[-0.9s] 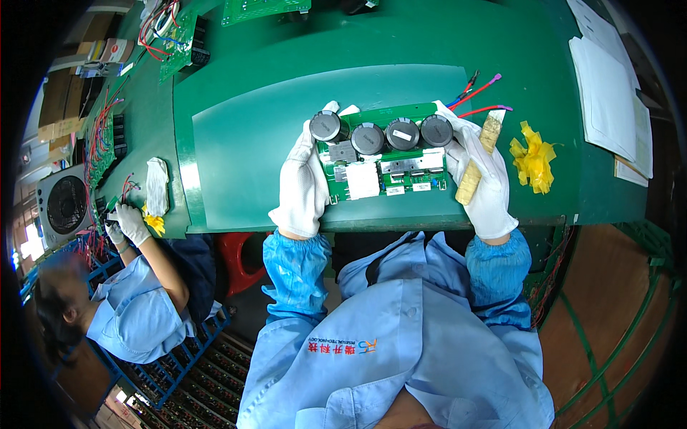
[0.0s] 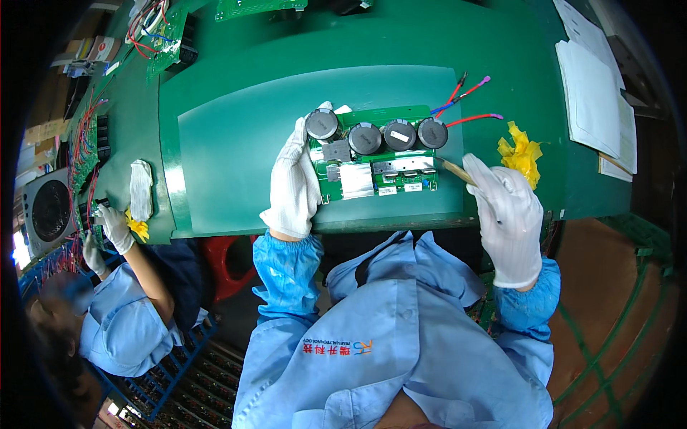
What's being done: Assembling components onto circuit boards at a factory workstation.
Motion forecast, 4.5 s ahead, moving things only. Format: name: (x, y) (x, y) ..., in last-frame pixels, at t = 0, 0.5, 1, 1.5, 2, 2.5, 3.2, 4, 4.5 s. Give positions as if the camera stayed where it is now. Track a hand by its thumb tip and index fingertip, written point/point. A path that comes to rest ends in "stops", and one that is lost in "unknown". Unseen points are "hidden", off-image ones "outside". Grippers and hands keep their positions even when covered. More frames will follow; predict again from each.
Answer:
green circuit board with four black capacitors and wires: (376, 153) (379, 156) (387, 166) (387, 167) (385, 169) (384, 169) (386, 172) stops
small wooden-handled brush: (464, 175) (436, 166) (442, 177) (497, 181) (481, 186) (483, 183) (478, 213) (434, 203) (434, 208)
left hand: (296, 128)/(317, 110) (302, 124)/(329, 106) (312, 123)/(336, 109) (319, 127)/(340, 112) (313, 135)/(328, 111) (305, 177)/(296, 133) (317, 181)/(322, 141) (317, 183)/(331, 139) (317, 182)/(330, 138)
right hand: (479, 190)/(474, 159) (463, 189)/(445, 156) (476, 200)/(451, 169) (516, 202)/(507, 175) (480, 207)/(474, 186) (472, 206)/(470, 180) (489, 225)/(481, 193) (462, 217)/(451, 189) (471, 215)/(453, 194)

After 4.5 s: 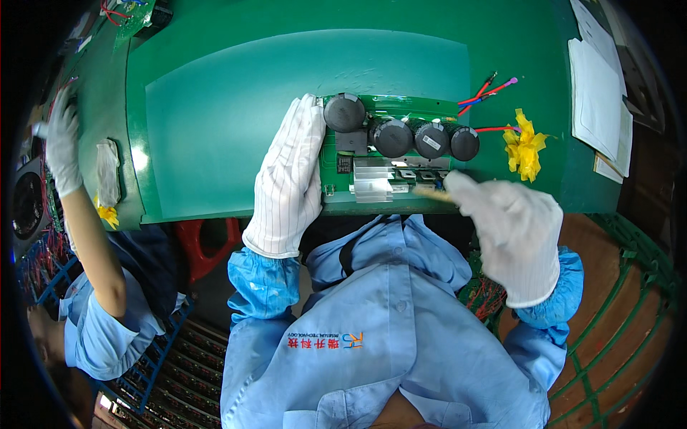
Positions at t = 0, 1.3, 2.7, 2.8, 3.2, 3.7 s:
green circuit board with four black capacitors and wires: (391, 150) (388, 145) (364, 164) (365, 163) (297, 161) (160, 137)
small wooden-handled brush: (440, 196) (496, 183) (449, 177) (451, 172) (371, 150) outside
left hand: (305, 157)/(326, 108) (350, 173)/(319, 109) (329, 218)/(319, 219) (329, 216)/(319, 221) (291, 206)/(273, 205) (149, 173)/(155, 176)
right hand: (479, 207)/(463, 183) (459, 186)/(460, 164) (425, 199)/(419, 174) (426, 199)/(418, 170) (348, 164)/(348, 151) outside

